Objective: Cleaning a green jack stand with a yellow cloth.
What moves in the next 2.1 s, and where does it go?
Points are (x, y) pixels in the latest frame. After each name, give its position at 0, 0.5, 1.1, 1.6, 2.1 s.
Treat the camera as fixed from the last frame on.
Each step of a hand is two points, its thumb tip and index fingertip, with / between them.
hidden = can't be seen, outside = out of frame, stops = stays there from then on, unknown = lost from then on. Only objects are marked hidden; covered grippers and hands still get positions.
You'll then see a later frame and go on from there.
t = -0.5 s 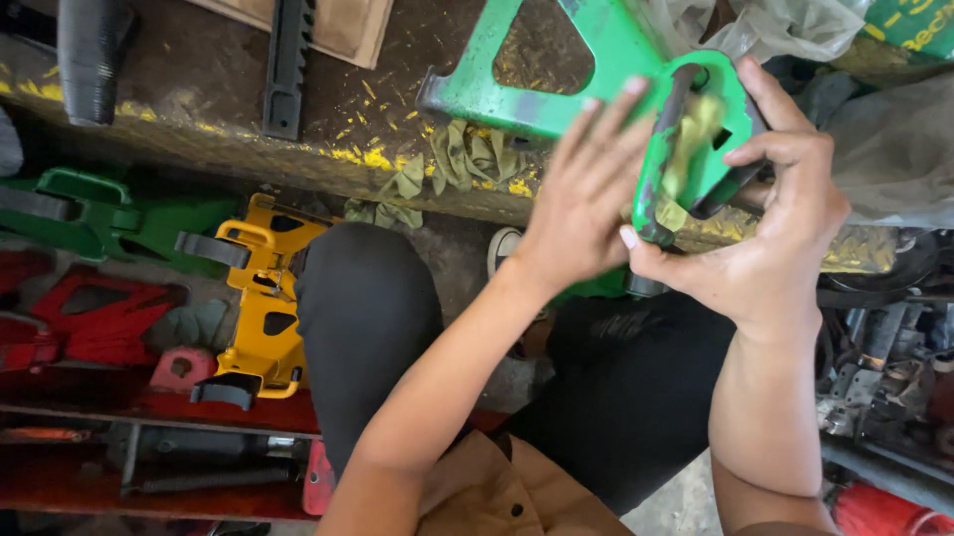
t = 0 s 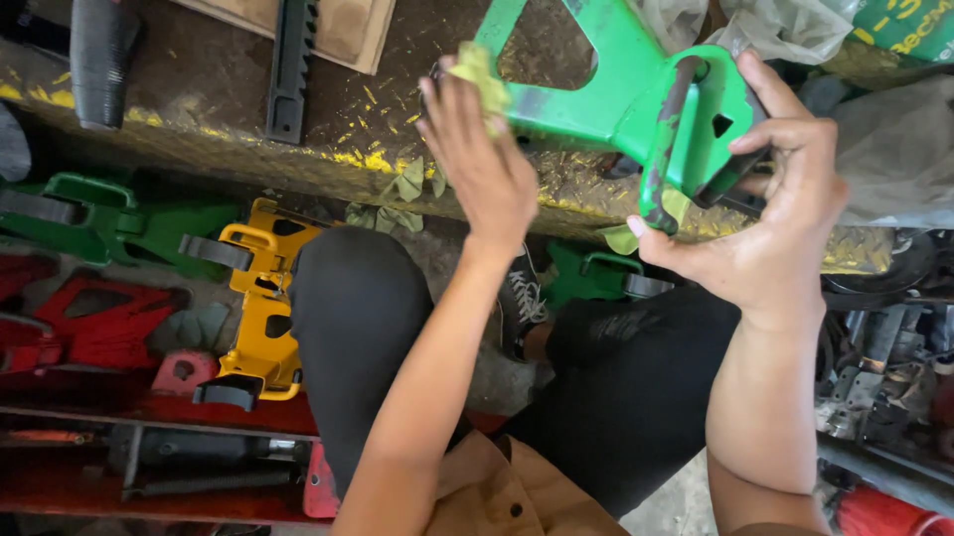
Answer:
yellow cloth: (479, 77) (462, 88) (408, 83) (435, 126) (499, 96)
left hand: (491, 118)/(459, 69) (476, 123)/(440, 76) (412, 87)/(428, 80) (405, 112)/(450, 95) (524, 124)/(470, 63)
right hand: (632, 207)/(749, 140) (634, 219)/(745, 144) (647, 209)/(738, 150) (654, 205)/(734, 152) (665, 218)/(735, 170)

